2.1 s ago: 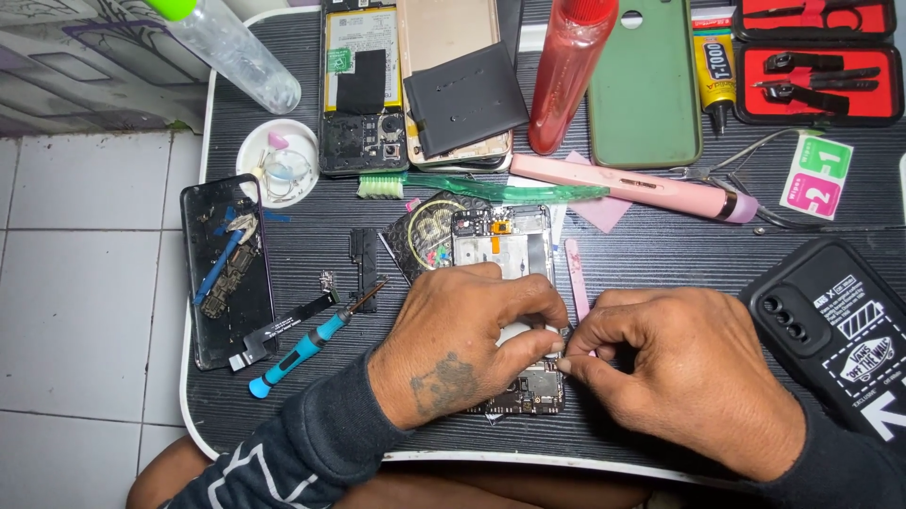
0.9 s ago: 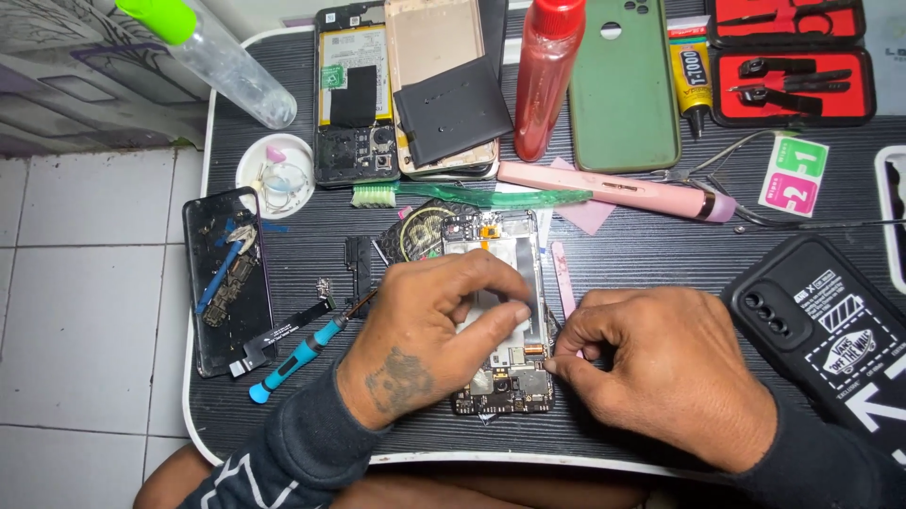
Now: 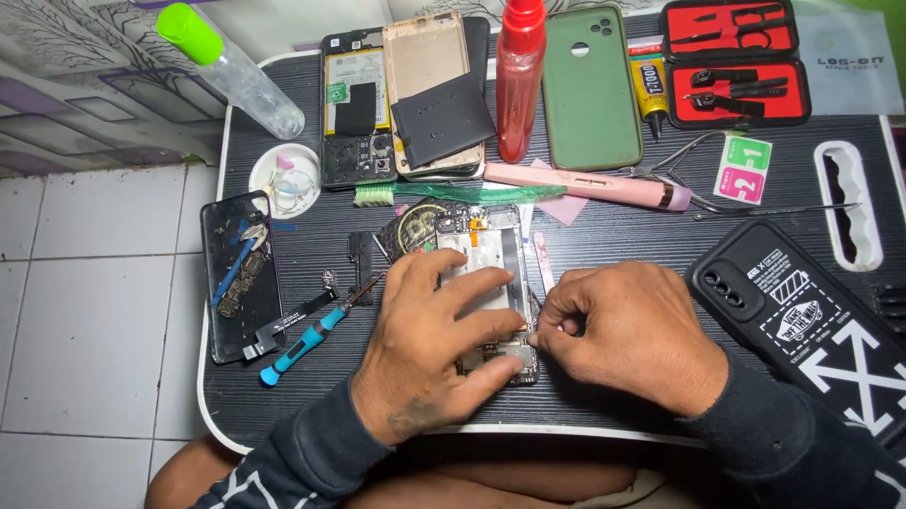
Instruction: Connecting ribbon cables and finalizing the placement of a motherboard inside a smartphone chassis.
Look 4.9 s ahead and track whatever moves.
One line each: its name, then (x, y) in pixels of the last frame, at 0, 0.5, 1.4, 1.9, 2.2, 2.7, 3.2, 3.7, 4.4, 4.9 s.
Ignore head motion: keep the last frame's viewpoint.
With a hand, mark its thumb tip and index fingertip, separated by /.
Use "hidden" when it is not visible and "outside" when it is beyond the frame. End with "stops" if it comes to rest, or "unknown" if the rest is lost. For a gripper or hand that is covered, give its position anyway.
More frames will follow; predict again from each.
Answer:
left hand: (521, 356)/(513, 326) (521, 372)/(527, 344) (523, 368)/(522, 346) (525, 369)/(512, 349) (522, 366)/(519, 346) (507, 381)/(503, 334) (469, 298)/(493, 272) (471, 282)/(479, 264) (431, 274)/(448, 254) (405, 300)/(418, 287)
right hand: (546, 330)/(551, 335) (556, 326)/(551, 336) (551, 330)/(551, 336) (549, 329)/(557, 338) (549, 328)/(551, 336) (550, 322)/(552, 335) (549, 271)/(563, 300) (516, 262)/(534, 277) (529, 252)/(544, 281) (580, 214)/(547, 264)

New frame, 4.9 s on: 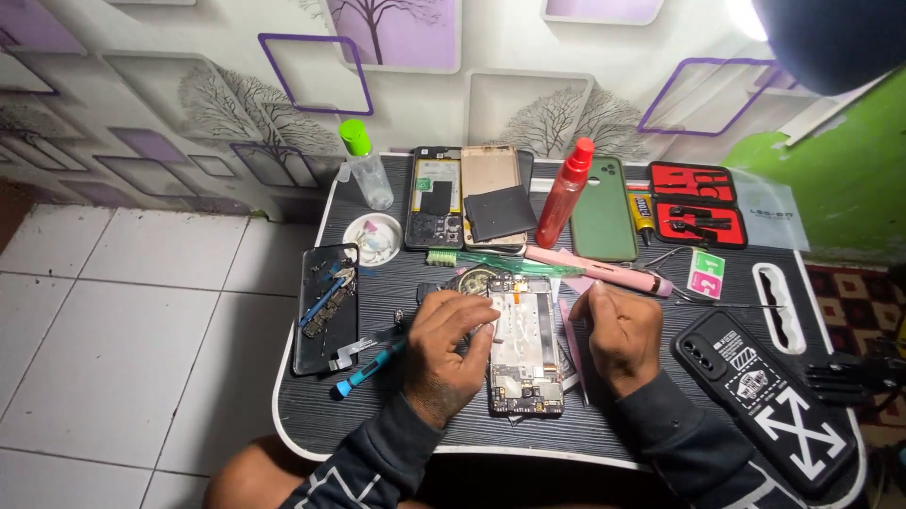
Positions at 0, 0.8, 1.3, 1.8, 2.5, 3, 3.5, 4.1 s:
left hand: (485, 327)/(496, 318) (508, 382)/(499, 377) (498, 368)/(489, 369) (503, 367)/(510, 331) (508, 370)/(514, 343) (509, 364)/(512, 345) (503, 357)/(509, 341) (505, 361)/(508, 332)
right hand: (601, 285)/(574, 319) (631, 274)/(607, 302) (585, 292)/(611, 332) (566, 307)/(568, 311) (554, 342)/(586, 350) (554, 339)/(583, 348) (556, 330)/(586, 344) (551, 319)/(582, 338)

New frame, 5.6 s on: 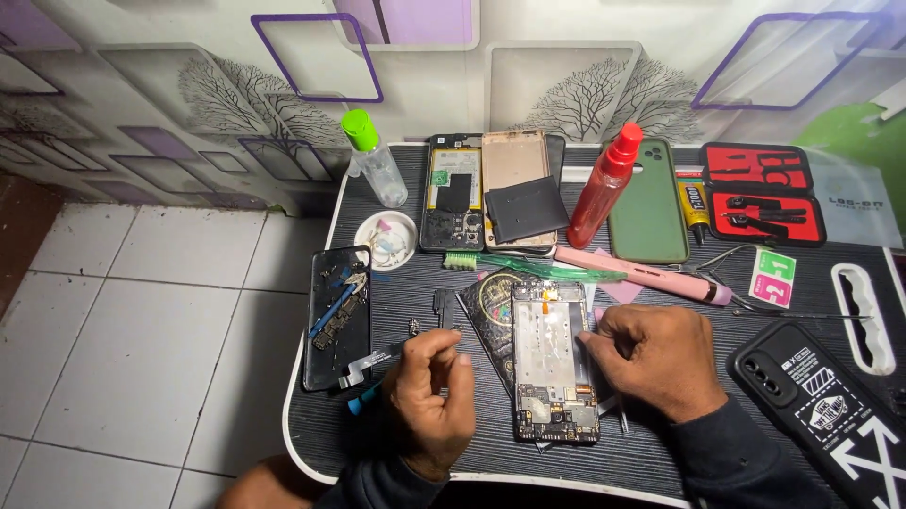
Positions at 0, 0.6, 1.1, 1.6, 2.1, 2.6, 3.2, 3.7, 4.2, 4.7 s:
left hand: (460, 357)/(460, 342) (531, 392)/(530, 374) (526, 394)/(528, 377) (526, 393)/(529, 374) (526, 392)/(529, 377) (517, 382)/(518, 360) (522, 391)/(523, 367) (528, 396)/(529, 368) (518, 389)/(521, 354) (510, 383)/(517, 355)
right hand: (585, 334)/(619, 355) (588, 330)/(625, 354) (595, 324)/(633, 354) (595, 323)/(634, 353) (610, 313)/(653, 356) (627, 311)/(631, 354) (609, 323)/(649, 355) (627, 316)/(656, 352) (623, 311)/(660, 349) (612, 314)/(657, 351)

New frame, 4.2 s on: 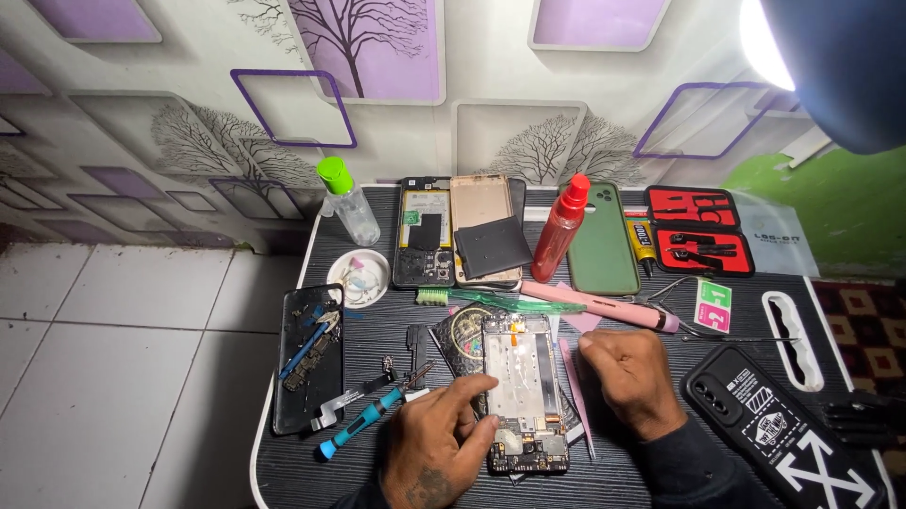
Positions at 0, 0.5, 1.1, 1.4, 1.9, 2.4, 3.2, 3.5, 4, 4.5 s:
black ribbon cable: (350, 396) (350, 396) (350, 396) (350, 396) (350, 396) (350, 396) (350, 396) (350, 396) (350, 396) (363, 374)
left hand: (493, 419)/(494, 385) (484, 414)/(490, 386) (378, 376)/(381, 357) (418, 372)/(428, 367) (504, 440)/(505, 430) (343, 373)/(330, 337) (336, 355)/(327, 320) (329, 354)/(323, 322) (313, 362)/(328, 326) (383, 393)/(370, 353)
right hand: (586, 339)/(621, 374) (577, 343)/(618, 376) (578, 341)/(573, 346) (573, 345)/(569, 347) (559, 344)/(557, 344) (429, 382)/(443, 379) (388, 371)/(400, 369) (393, 366)/(402, 367) (406, 356)/(418, 356) (409, 351)/(429, 348)

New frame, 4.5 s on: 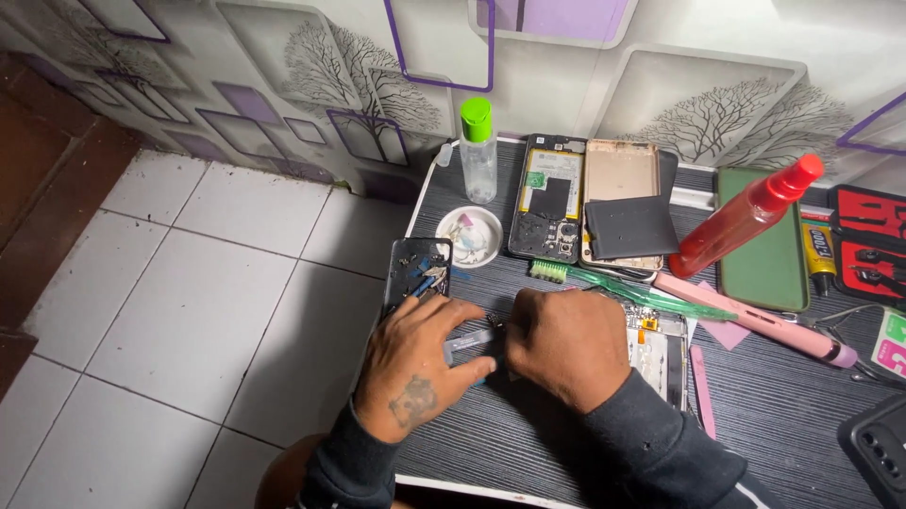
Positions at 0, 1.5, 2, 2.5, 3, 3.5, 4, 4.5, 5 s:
black ribbon cable: (474, 339) (482, 315) (536, 307) (591, 301) (608, 337) (605, 352) (612, 362) (589, 358) (570, 341)
red spray bottle: (742, 219) (742, 219) (742, 219) (742, 219) (742, 219) (742, 219) (753, 216) (762, 249) (606, 325)
left hand: (487, 362)/(478, 318) (462, 286)/(458, 311) (526, 289)/(519, 301) (588, 314)/(590, 311) (606, 357)/(600, 367) (602, 348)/(606, 320) (608, 343)/(627, 329) (590, 321)/(616, 302) (554, 308)/(574, 272)
right hand: (516, 323)/(535, 324) (494, 345)/(533, 363) (528, 335)/(591, 352) (595, 336)/(614, 354) (740, 293)/(715, 335) (905, 249)/(866, 231) (718, 218)/outside (724, 268)/(761, 172) (635, 351)/(567, 287)

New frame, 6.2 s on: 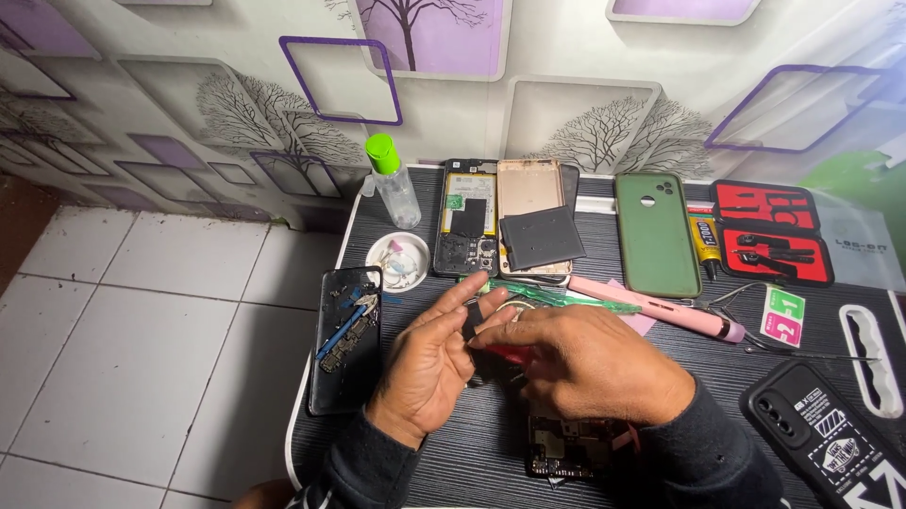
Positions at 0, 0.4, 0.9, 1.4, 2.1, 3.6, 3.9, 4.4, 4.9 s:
black ribbon cable: (473, 325) (454, 323) (452, 325) (462, 315) (457, 323) (499, 368) (502, 370) (498, 369) (484, 357)
red spray bottle: (515, 353) (506, 363) (505, 367) (507, 358) (513, 367) (631, 210) stops
left hand: (464, 311)/(485, 275) (441, 298)/(447, 262) (440, 293)/(448, 266) (468, 313)/(469, 272) (454, 306)/(454, 267) (501, 331)/(517, 291) (511, 331)/(516, 289) (501, 326)/(513, 307) (482, 322)/(488, 299)
right hand: (542, 383)/(476, 342) (532, 400)/(467, 359) (536, 397)/(469, 361) (534, 390)/(475, 355) (532, 397)/(467, 365) (612, 223)/(665, 151) (608, 229)/(679, 150) (706, 237)/(729, 195) (571, 311)/(554, 302)

